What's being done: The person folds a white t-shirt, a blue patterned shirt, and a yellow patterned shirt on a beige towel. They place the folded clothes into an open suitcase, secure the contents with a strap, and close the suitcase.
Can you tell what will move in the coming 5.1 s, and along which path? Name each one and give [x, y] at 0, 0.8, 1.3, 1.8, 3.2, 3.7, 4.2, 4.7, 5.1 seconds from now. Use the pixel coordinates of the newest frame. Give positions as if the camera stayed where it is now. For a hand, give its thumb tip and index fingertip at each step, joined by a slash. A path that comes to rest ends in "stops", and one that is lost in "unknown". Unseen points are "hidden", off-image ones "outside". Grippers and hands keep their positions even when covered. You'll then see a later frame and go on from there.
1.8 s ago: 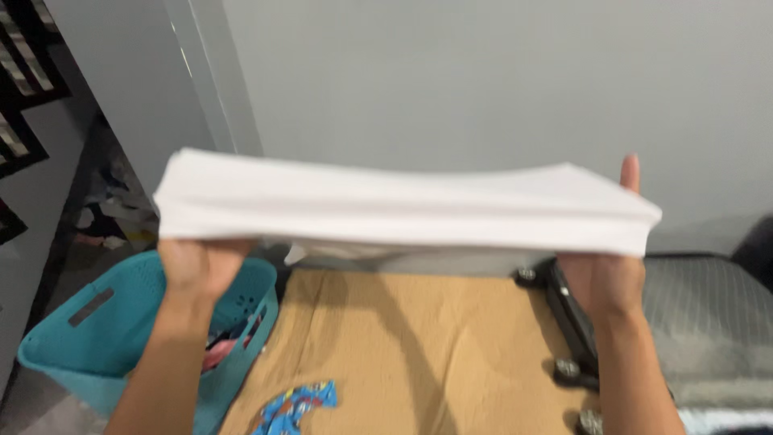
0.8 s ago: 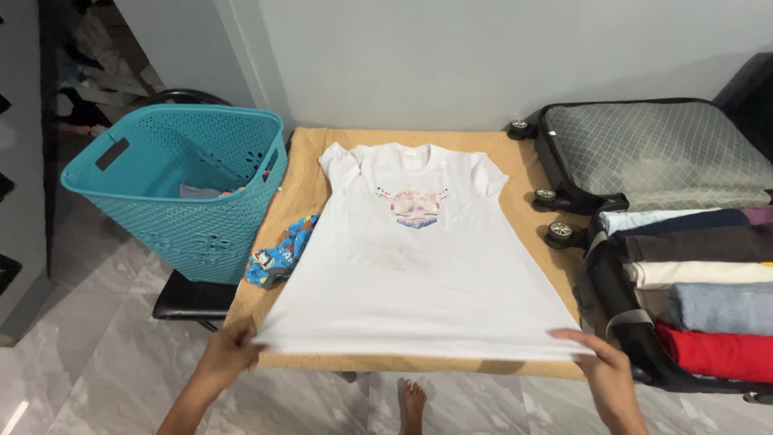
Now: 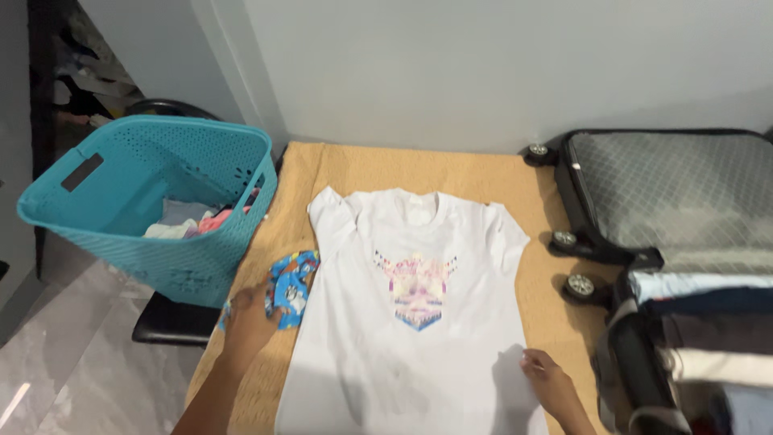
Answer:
white printed t-shirt: [414, 320] [405, 318] [412, 329] [416, 334] [413, 348] [414, 363] [407, 353] [419, 379] [424, 385]
blue cartoon-patterned shirt: [283, 290] [253, 348] [272, 350] stops
left hand: [279, 310]/[268, 278] [243, 366]/[227, 345] [335, 317]/[318, 288] [246, 330]/[243, 331] [332, 302]/[340, 290] [325, 302]/[321, 289] [325, 292]/[318, 279] outside/[300, 431] [328, 328]/[312, 336]
right hand: [524, 362]/[528, 352] [521, 317]/[522, 321] [531, 323]/[555, 316] [600, 354]/[611, 368] [488, 335]/[483, 325] [487, 324]/[483, 306] [493, 311]/[497, 298] outside/[516, 425] [509, 339]/[526, 347]

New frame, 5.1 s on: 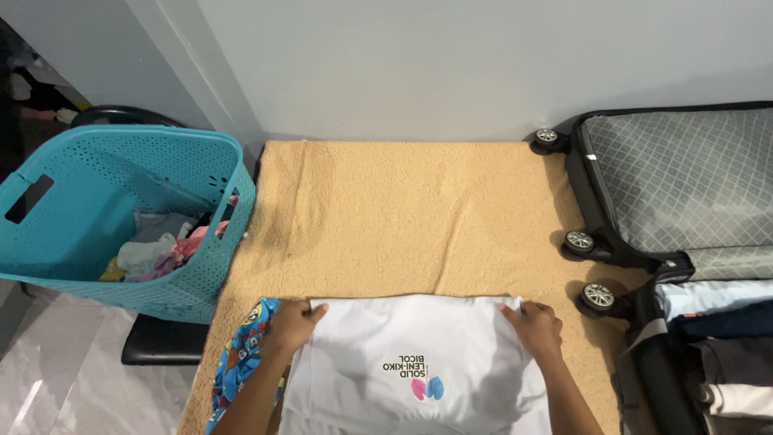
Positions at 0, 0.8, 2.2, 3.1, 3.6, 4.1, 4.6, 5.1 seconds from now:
white printed t-shirt: [414, 366] [436, 340] [404, 284] [414, 333] [408, 239] [404, 294] [393, 301] [368, 312]
left hand: [323, 307]/[307, 315] [303, 258]/[300, 261] [277, 289]/[275, 286] [335, 309]/[317, 294] [272, 260]/[273, 247] [270, 325]/[287, 318] [411, 326]/[423, 321] [428, 323]/[428, 312]
right hand: [507, 308]/[523, 314] [580, 274]/[586, 273] [544, 280]/[549, 277] [486, 301]/[518, 288] [546, 248]/[542, 242] [537, 339]/[528, 332] [496, 313]/[522, 305] [451, 348]/[448, 314]

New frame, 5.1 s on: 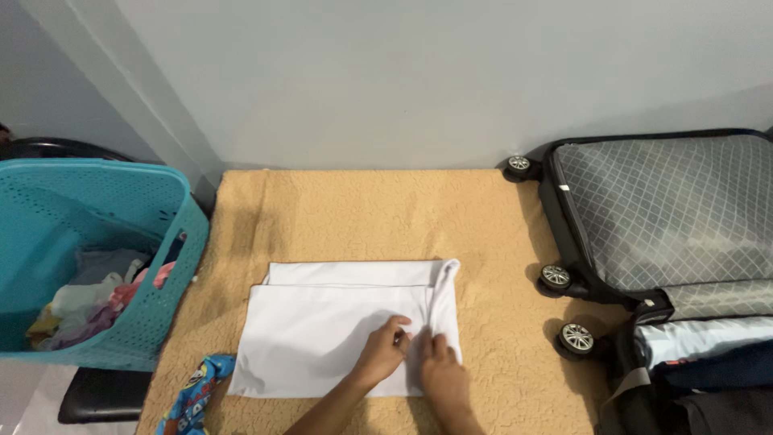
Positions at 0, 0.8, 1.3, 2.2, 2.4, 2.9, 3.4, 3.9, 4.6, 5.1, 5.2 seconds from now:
white printed t-shirt: [350, 329] [344, 339] [341, 341] [336, 343] [328, 344] [325, 340] [313, 327] [319, 327] [346, 342] stops
left hand: [410, 336]/[410, 325] [449, 310]/[430, 287] [410, 288]/[407, 289] [413, 299]/[397, 286] [395, 298]/[380, 287] [373, 354]/[370, 338] [338, 371]/[333, 348] [355, 386]/[335, 351] [379, 405]/[365, 384] [352, 397]/[331, 387] [368, 396]/[343, 373]
right hand: [434, 362]/[430, 327] [431, 381]/[455, 353] [405, 397]/[411, 369] [408, 399]/[408, 354] [376, 404]/[381, 370] [374, 386]/[392, 358] [360, 375]/[353, 351] [358, 372]/[344, 341] [381, 328]/[362, 321] [373, 334]/[348, 327] [370, 337]/[347, 324]

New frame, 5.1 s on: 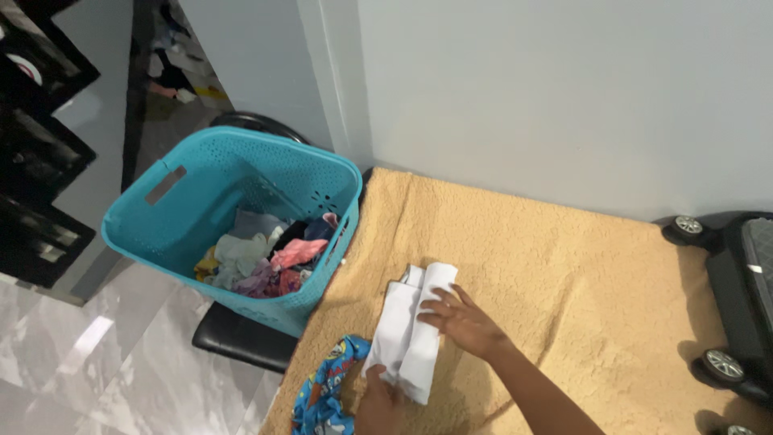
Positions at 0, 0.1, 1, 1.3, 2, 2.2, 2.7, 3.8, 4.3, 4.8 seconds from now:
white printed t-shirt: [413, 331] [416, 331] [435, 318] [448, 332] [702, 385] outside outside outside outside outside
left hand: [401, 382]/[382, 366] [420, 386]/[401, 356] [418, 358]/[396, 343] [425, 346]/[416, 343] [510, 337]/[508, 308] [586, 321]/[580, 298] [689, 348]/[689, 320] [685, 417]/[697, 374] [628, 331]/[637, 317] [496, 257]/[500, 249]
right hand: [441, 328]/[418, 314] [437, 330]/[416, 311] [415, 320]/[421, 325] [422, 327]/[412, 326] [615, 299]/[607, 283] [740, 304]/[737, 288] outside [735, 329]/[767, 333] [763, 307]/outside [568, 253]/[584, 241]

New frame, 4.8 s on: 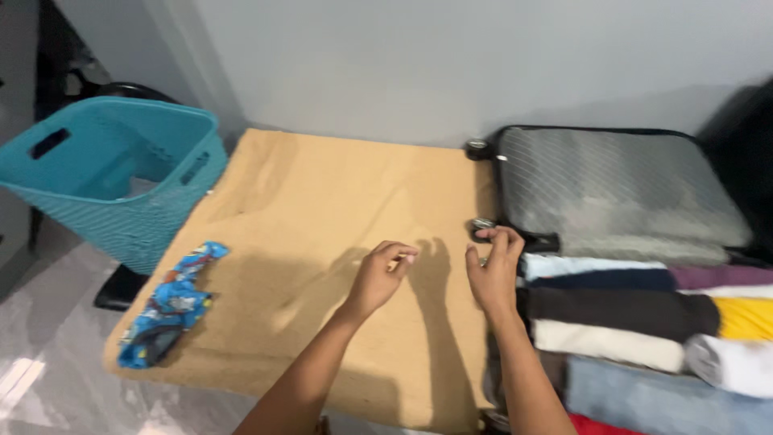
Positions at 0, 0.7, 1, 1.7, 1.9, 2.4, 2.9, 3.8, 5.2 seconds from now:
blue cartoon-patterned shirt: [172, 307] [284, 316] [288, 326] [376, 230] [402, 239] [466, 265] [412, 303] [414, 303] [406, 302]
left hand: [411, 257]/[414, 250] [287, 336]/[284, 316] [316, 282]/[321, 275] [367, 273]/[338, 229] [399, 275]/[372, 238] [419, 280]/[431, 274] [348, 324]/[334, 315] [309, 342]/[313, 341] [309, 335]/[290, 331]
right hand: [471, 247]/[482, 234] [392, 271]/[393, 257] [343, 309]/[355, 273] [427, 191]/[424, 177] [434, 198]/[437, 172] [440, 193]/[450, 182] [480, 331]/[494, 358] [524, 332]/[514, 329] [504, 361]/[505, 361]

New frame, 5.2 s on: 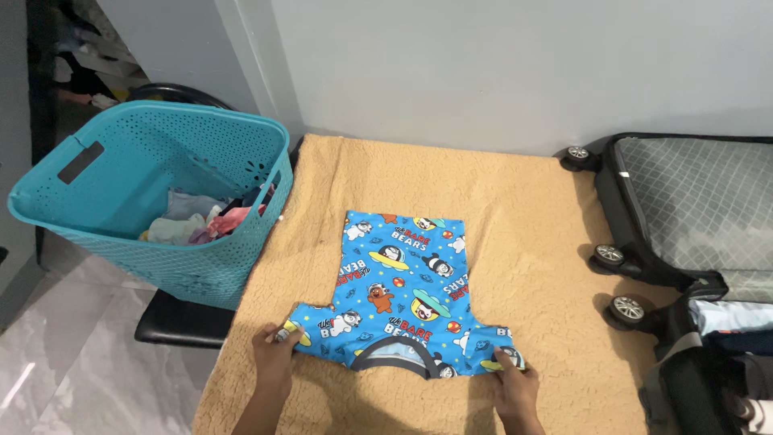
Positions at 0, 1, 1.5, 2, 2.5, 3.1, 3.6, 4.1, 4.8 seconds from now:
blue cartoon-patterned shirt: [401, 296] [401, 298] [400, 330] [399, 331] [400, 326] [390, 320] [380, 331] [380, 325] [373, 322]
left hand: [300, 330]/[280, 326] [326, 358]/[341, 345] [327, 355]/[337, 353] [342, 322]/[336, 305] [390, 357]/[392, 335] [400, 348]/[410, 340] [421, 335]/[430, 315] [427, 320]/[418, 317] [401, 326]/[399, 315]
right hand: [499, 350]/[500, 349] [469, 368]/[461, 350] [475, 371]/[462, 367] [462, 337]/[471, 335] [454, 339]/[473, 327] [430, 353]/[431, 329] [429, 362]/[444, 347] [418, 362]/[429, 331] [393, 357]/[418, 336]

